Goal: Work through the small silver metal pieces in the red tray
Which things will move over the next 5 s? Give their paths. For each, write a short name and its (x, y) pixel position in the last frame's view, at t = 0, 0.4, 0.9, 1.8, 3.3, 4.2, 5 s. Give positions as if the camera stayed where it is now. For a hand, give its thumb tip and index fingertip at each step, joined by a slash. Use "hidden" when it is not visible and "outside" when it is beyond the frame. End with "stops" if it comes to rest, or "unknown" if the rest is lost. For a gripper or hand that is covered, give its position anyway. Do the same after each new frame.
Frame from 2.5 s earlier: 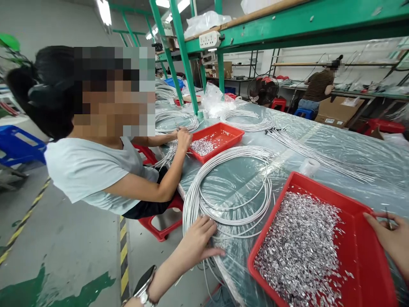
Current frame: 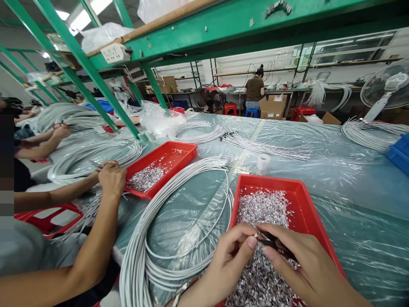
small dark thread snips: (276, 244) (274, 245) (272, 246) (271, 255) (267, 258) (269, 256) (268, 253)
single white cable: (255, 236) (256, 241) (255, 243) (258, 252) (254, 249) (254, 249) (249, 248)
left hand: (254, 238)/(262, 244) (256, 243)/(263, 250) (251, 241)/(265, 253) (257, 250)/(264, 270) (249, 261)/(257, 256) (247, 257)/(255, 256) (247, 252)/(254, 253)
right hand: (271, 245)/(257, 229) (270, 246)/(258, 231) (270, 250)/(258, 232) (270, 256)/(254, 238) (263, 261)/(250, 242) (258, 259)/(245, 243) (261, 253)/(244, 238)

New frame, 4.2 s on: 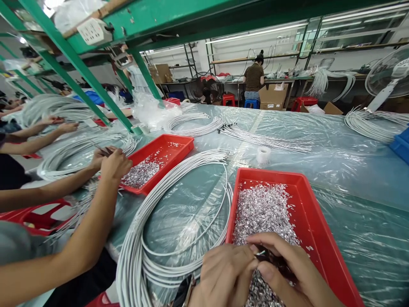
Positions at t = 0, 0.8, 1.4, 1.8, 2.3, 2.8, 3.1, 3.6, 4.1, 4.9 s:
small dark thread snips: (271, 258) (270, 256) (270, 251) (271, 251) (281, 244) (288, 246) (290, 243) (290, 237) (288, 234) (285, 231)
single white cable: (254, 251) (249, 250) (249, 246) (249, 246) (248, 244) (258, 247) (261, 248) (265, 250) (266, 250) (263, 246)
left hand: (246, 261)/(255, 259) (246, 255)/(253, 255) (245, 247)/(253, 263) (245, 247)/(254, 268) (242, 246)/(250, 266) (255, 248)/(259, 266) (259, 247)/(262, 267) (263, 248)/(266, 270) (263, 246)/(263, 272) (263, 241)/(259, 268)
right hand: (259, 263)/(243, 244) (262, 256)/(243, 239) (262, 252)/(242, 242) (264, 253)/(248, 250) (265, 243)/(253, 232) (262, 247)/(261, 254) (259, 251)/(265, 253) (266, 254)/(271, 251) (272, 256)/(274, 248) (267, 249)/(271, 249)

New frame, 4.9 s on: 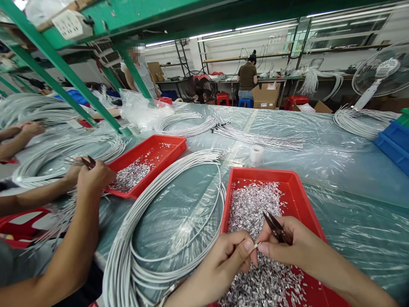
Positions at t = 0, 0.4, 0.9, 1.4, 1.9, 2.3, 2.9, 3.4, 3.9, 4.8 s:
small dark thread snips: (277, 229) (281, 234) (280, 236) (280, 237) (277, 232) (276, 234) (276, 240) (276, 243) (275, 241) (276, 233)
single white cable: (256, 246) (257, 243) (256, 243) (255, 244) (253, 246) (254, 252) (255, 268) (255, 272) (256, 268) (255, 251)
left hand: (255, 241)/(252, 268) (255, 239)/(256, 262) (255, 238)/(255, 262) (254, 238)/(251, 264) (253, 241)/(250, 268) (254, 245)/(250, 275) (257, 261)/(247, 288) (257, 265)/(243, 288) (259, 258)/(247, 289) (255, 248)/(251, 270)
right hand: (259, 249)/(263, 249) (260, 248)/(264, 252) (263, 246)/(266, 254) (262, 247)/(262, 254) (258, 251)/(258, 250) (257, 256)/(262, 254) (263, 282)/(267, 266) (264, 280)/(268, 272) (268, 277)/(267, 267) (250, 255)/(261, 250)

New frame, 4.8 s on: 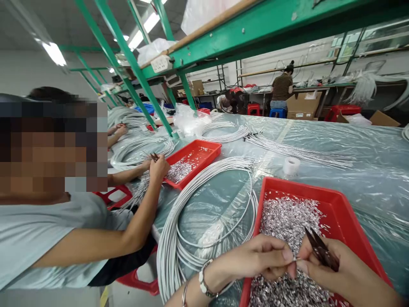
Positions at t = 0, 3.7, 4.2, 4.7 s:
single white cable: (295, 260) (282, 243) (285, 243) (293, 250)
left hand: (297, 256)/(291, 278) (290, 249)/(289, 242) (290, 248)/(289, 240) (290, 256)/(292, 251)

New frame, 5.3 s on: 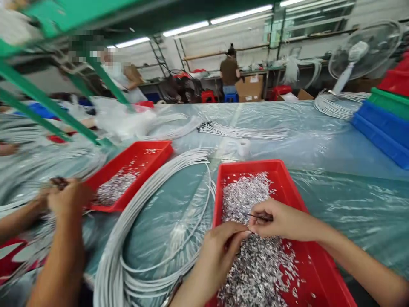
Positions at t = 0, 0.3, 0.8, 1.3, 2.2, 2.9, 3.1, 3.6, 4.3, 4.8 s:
small dark thread snips: (262, 217) (265, 221) (266, 231) (263, 239) (263, 237) (262, 238) (263, 238) (262, 228) (263, 227) (262, 231)
single white cable: (247, 230) (245, 237) (248, 251) (247, 256) (245, 246) (245, 245) (244, 244) (242, 241) (235, 232) (236, 232)
left hand: (247, 233)/(251, 235) (247, 240)/(249, 245) (253, 253)/(255, 261) (253, 260)/(258, 272) (250, 248)/(251, 256) (245, 244)/(248, 245) (244, 245)/(248, 245) (242, 240)/(244, 254) (234, 230)/(233, 248) (235, 233)/(234, 250)
right hand: (256, 233)/(256, 236) (249, 236)/(254, 242) (251, 255)/(257, 257) (249, 264)/(261, 268) (247, 252)/(257, 256) (249, 246)/(255, 253) (249, 244)/(255, 255) (245, 239)/(253, 247) (241, 231)/(243, 231) (244, 232)/(245, 240)

